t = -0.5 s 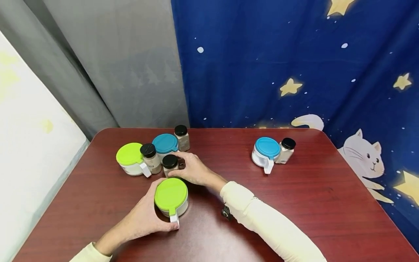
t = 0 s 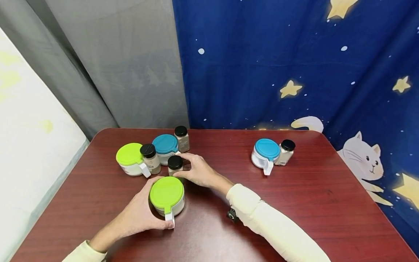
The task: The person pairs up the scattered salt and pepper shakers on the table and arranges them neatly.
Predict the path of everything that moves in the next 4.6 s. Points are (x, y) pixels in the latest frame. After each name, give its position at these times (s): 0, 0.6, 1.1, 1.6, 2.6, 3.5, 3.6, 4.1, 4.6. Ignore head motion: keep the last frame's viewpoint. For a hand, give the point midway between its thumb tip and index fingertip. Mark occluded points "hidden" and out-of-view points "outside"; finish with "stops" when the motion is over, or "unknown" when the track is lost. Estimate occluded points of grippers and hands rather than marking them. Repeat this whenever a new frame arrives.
green-lidded seasoning pot: (167, 196) (158, 188) (161, 188) (166, 186) (179, 186) (190, 188) (192, 188) (199, 187) (207, 187)
square black-capped shaker: (175, 166) (189, 175) (194, 177) (197, 179) (206, 181) (222, 181) (224, 181) (231, 181) (240, 182)
left hand: (166, 200) (156, 190) (160, 190) (164, 189) (177, 190) (188, 191) (189, 192) (198, 191) (206, 190)
right hand: (168, 167) (182, 172) (187, 175) (191, 177) (199, 178) (217, 180) (218, 179) (227, 178) (235, 181)

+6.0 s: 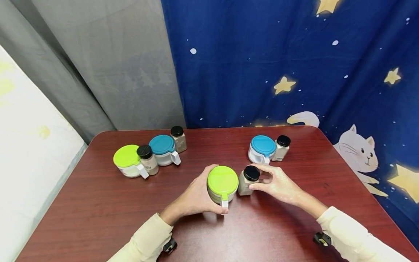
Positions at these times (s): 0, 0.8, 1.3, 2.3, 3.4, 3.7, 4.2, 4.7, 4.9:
green-lidded seasoning pot: (222, 184) (236, 184) (244, 183) (259, 182) (273, 184) (276, 184) stops
square black-capped shaker: (249, 180) (264, 182) (271, 181) (286, 181) (297, 181) stops
left hand: (221, 188) (235, 188) (243, 188) (258, 186) (273, 188) (274, 187) stops
right hand: (244, 179) (260, 180) (268, 179) (283, 177) (296, 177) stops

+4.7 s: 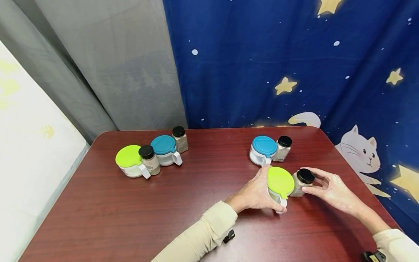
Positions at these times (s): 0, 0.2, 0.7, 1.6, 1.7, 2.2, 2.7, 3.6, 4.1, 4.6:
left hand: (277, 188) (278, 189) (278, 189) (271, 183) (269, 182) (254, 178) (239, 178) (189, 184) (162, 184) (139, 181)
right hand: (299, 179) (298, 179) (298, 180) (317, 161) (317, 160) (305, 163) (279, 179) (224, 193) (210, 190) (196, 185)

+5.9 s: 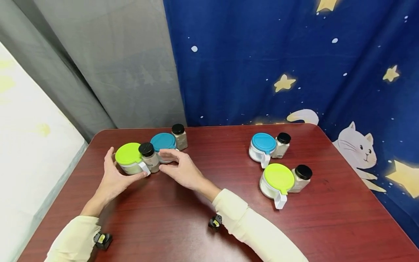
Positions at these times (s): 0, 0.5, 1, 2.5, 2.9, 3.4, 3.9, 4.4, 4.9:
green-lidded seasoning pot: (130, 158) (130, 158) (131, 157) (131, 163) (132, 165) (133, 166) (135, 168) (137, 169) (139, 172)
round black-capped shaker: (149, 157) (149, 157) (149, 157) (156, 163) (156, 163) (156, 164) (156, 165) (156, 166) (160, 168)
left hand: (122, 159) (126, 158) (127, 157) (128, 164) (128, 167) (125, 167) (128, 171) (132, 173) (136, 175)
right hand: (154, 159) (148, 150) (144, 148) (150, 160) (151, 159) (151, 163) (151, 163) (150, 164) (153, 167)

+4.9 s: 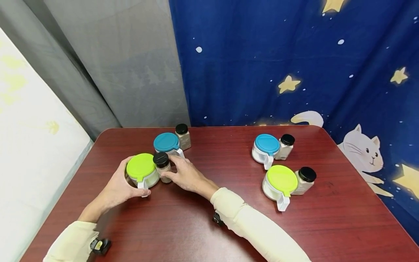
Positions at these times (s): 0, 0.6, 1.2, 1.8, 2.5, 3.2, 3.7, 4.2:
green-lidded seasoning pot: (143, 170) (148, 174) (157, 173) (169, 169) (179, 169) (186, 166) (189, 165) (195, 163)
round black-capped shaker: (163, 167) (170, 171) (178, 172) (190, 169) (200, 166) (207, 162) (211, 160) (217, 158)
left hand: (139, 174) (145, 178) (155, 176) (166, 172) (176, 171) (183, 168) (185, 167) (192, 165)
right hand: (157, 166) (163, 172) (172, 171) (184, 167) (193, 164) (202, 160) (205, 159) (212, 157)

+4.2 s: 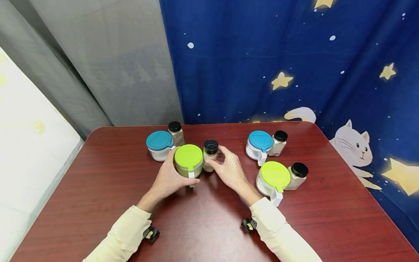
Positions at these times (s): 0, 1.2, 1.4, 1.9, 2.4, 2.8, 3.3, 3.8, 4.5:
green-lidded seasoning pot: (189, 161) (203, 150) (205, 149) (210, 146) (212, 144) stops
round black-capped shaker: (210, 156) (223, 146) (225, 146) (229, 142) (231, 140) stops
left hand: (185, 163) (201, 153) (204, 152) (208, 148) (210, 145) (212, 145) (212, 144) (208, 141) (190, 128)
right hand: (205, 154) (218, 144) (220, 143) (225, 139) (227, 138) (229, 139) (231, 137) (235, 129) (218, 121)

